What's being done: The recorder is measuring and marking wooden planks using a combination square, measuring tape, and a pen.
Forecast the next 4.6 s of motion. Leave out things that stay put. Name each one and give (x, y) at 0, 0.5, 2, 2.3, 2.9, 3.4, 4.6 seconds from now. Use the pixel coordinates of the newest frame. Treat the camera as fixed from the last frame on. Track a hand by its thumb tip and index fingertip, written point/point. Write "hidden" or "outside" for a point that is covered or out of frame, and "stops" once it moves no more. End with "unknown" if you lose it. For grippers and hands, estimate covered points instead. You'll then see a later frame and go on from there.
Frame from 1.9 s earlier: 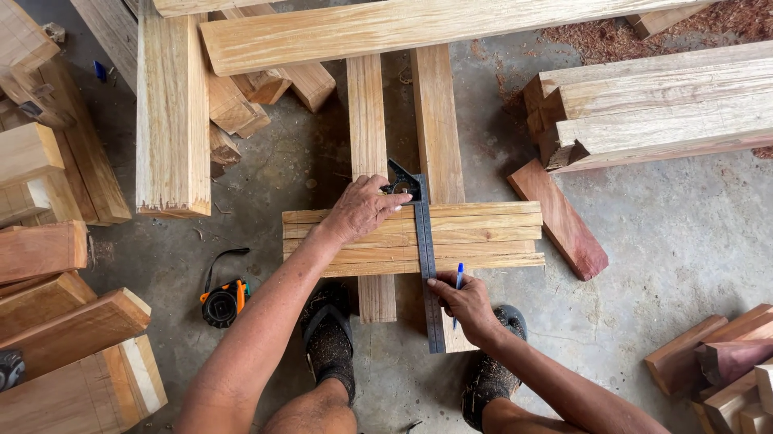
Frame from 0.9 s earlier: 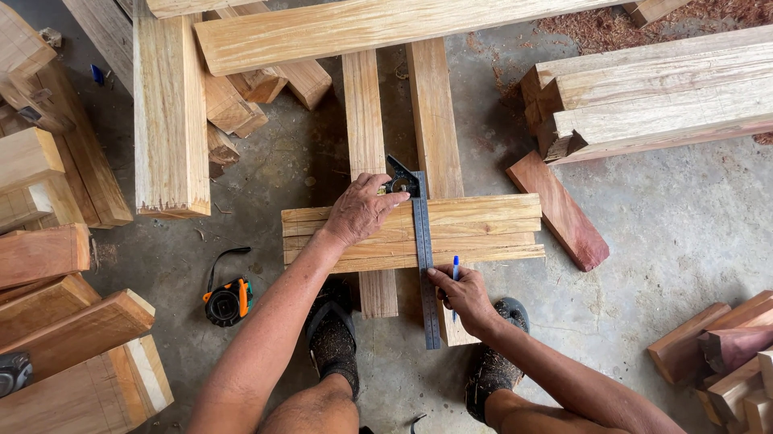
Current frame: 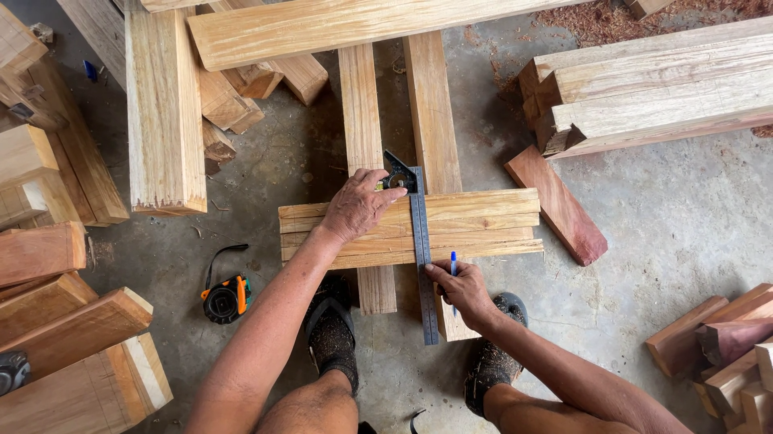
combination square: (419, 228) (421, 230) (421, 227) (420, 226) (422, 225) (420, 219) (418, 208)
blue pen: (453, 275) (473, 252) (396, 275) (382, 317) (385, 311) (410, 246) (409, 249)
right hand: (431, 267)/(425, 271) (450, 248)/(452, 234) (394, 292)/(388, 274) (374, 332)/(370, 310) (376, 330)/(372, 310) (409, 262)/(398, 241) (400, 245)/(400, 225)

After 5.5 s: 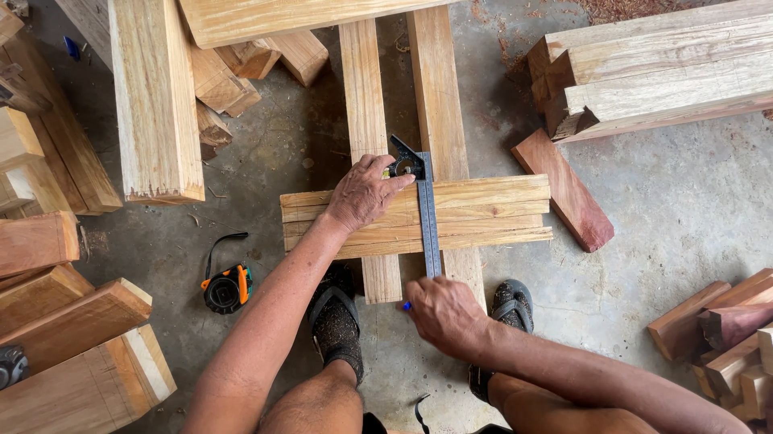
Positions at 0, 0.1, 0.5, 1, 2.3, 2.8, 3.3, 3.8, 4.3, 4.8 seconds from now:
combination square: (428, 215) (427, 216) (426, 215) (468, 172) (576, 333) stops
blue pen: (408, 305) (411, 311) (459, 272) (498, 270) (599, 231) (637, 239) (723, 232) (613, 135) (590, 142) (571, 163)
short reddish wood plank: (563, 190) (563, 190) (563, 190) (563, 190) (566, 199) (593, 205) (659, 184) (515, 119) (496, 142) (482, 163)
left hand: (397, 187)/(410, 177) (397, 188)/(410, 179) (396, 187)/(408, 178) (391, 167)/(390, 126) (403, 174)/(392, 168) (432, 160)/(428, 143) (475, 130)/(468, 88) (417, 92)/(429, 114) (423, 132)/(426, 139) (420, 151)/(421, 160)
right hand: (414, 298)/(423, 296) (405, 309)/(423, 307) (448, 276)/(458, 280) (480, 268)/(473, 266) (565, 243)/(601, 208) (599, 247)/(630, 213) (667, 238)/(723, 209) (563, 143)/(587, 93) (566, 149)/(569, 135) (551, 169)/(550, 156)

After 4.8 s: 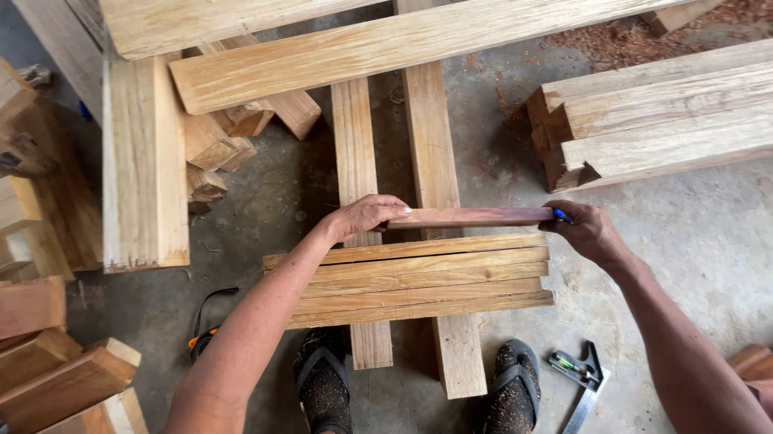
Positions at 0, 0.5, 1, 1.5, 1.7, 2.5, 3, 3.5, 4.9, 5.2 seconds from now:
blue pen: (564, 217) (578, 225) (615, 298) (585, 334) (564, 328) (576, 320) (589, 311) (579, 281) (585, 299) (577, 323)
short reddish wood plank: (471, 217) (488, 196) (550, 228) (548, 234) stops
left hand: (405, 210)/(409, 215) (401, 298)/(394, 203) (374, 334)/(402, 259) (370, 334)/(395, 256) (370, 335)/(395, 257) (383, 338)/(400, 259) stops
right hand: (543, 223)/(542, 208) (556, 230)/(553, 230) (597, 277)/(590, 283) (571, 317)/(569, 309) (550, 318)/(544, 313) (571, 287)/(565, 283) (588, 277)/(577, 277) (614, 248)/(587, 252) (614, 256)/(595, 258) (559, 295)/(553, 299)

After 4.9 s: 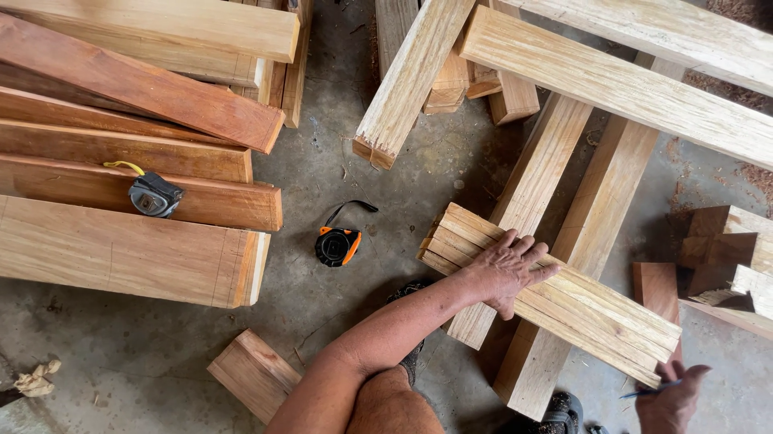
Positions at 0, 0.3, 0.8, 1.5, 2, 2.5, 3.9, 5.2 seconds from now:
blue pen: (652, 389) (619, 404) (523, 374) (558, 392) (558, 391) (585, 418) outside (691, 324)
short reddish wood plank: (657, 307) (657, 307) (657, 307) (657, 307) (657, 307) (657, 307) (708, 405) (602, 261)
left hand: (496, 315)/(554, 266) (494, 316)/(552, 265) (487, 317)/(546, 264) (471, 314)/(531, 263) (457, 307)/(516, 259) (464, 310)/(522, 252) (632, 303)/(607, 278) (541, 230)/(544, 208)
right hand: (716, 370)/(676, 362) (617, 373)/(605, 373) (514, 369)/(514, 367) (544, 379)/(549, 374) (551, 383)/(557, 373) (579, 411)/(583, 405) outside (669, 313)/(685, 302)

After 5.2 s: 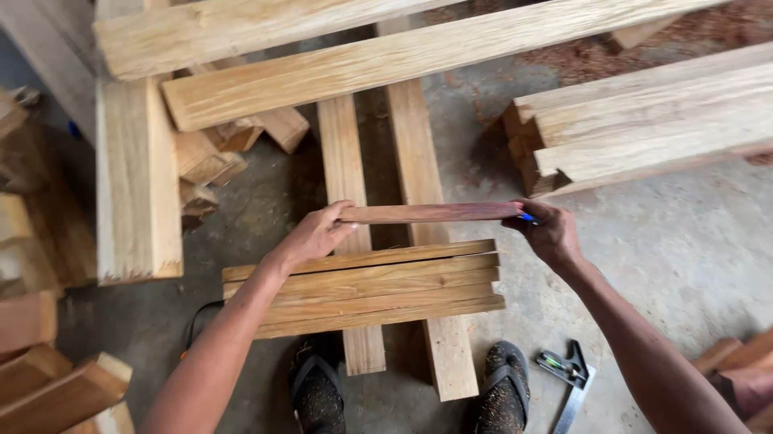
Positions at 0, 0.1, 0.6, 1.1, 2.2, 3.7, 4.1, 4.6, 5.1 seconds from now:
blue pen: (528, 218) (526, 222) (516, 240) (522, 238) (521, 239) (524, 234) (454, 249) (441, 250) (446, 247)
short reddish wood plank: (431, 213) (435, 217) (436, 231) (442, 237) (441, 240) (421, 241) (409, 242) (412, 237) (416, 235)
left hand: (355, 228)/(354, 205) (354, 230)/(353, 207) (348, 236)/(352, 223) (356, 237)/(362, 235) (352, 240)/(359, 242) (347, 247)/(348, 242) (348, 246)/(347, 240) (365, 259)/(358, 225) (401, 327)/(395, 239)
right hand: (506, 221)/(513, 203) (503, 224)/(509, 207) (497, 242)/(500, 224) (499, 242)/(504, 224) (499, 246)/(502, 227) (510, 239)/(509, 218) (436, 291)/(434, 217) (435, 297)/(423, 223) (438, 297)/(424, 224)

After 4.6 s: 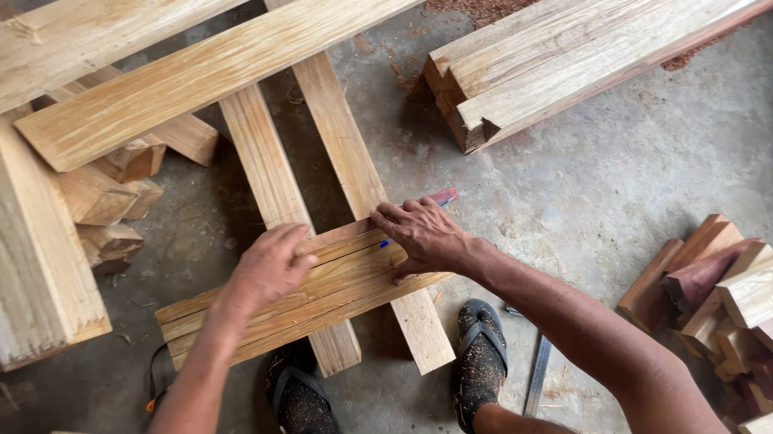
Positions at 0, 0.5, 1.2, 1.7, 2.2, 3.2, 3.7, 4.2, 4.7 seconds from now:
combination square: (540, 365) (540, 365) (540, 365) (540, 365) (678, 273) (403, 258) (412, 253) (419, 240) (410, 239)
blue pen: (399, 236) (404, 232) (573, 356) hidden hidden (483, 304) (461, 310) stops
short reddish wood plank: (368, 225) (373, 223) (392, 208) stops
left hand: (321, 262)/(307, 226) (373, 323)/(349, 234) (379, 317)/(354, 230) (373, 265)/(339, 192) (334, 204)/(326, 156) (383, 201)/(381, 167) (379, 212)/(373, 180) (373, 205)/(352, 181) (376, 213)/(358, 187)
right hand: (402, 286)/(374, 211) (404, 285)/(375, 212) (547, 350)/(573, 352) unknown

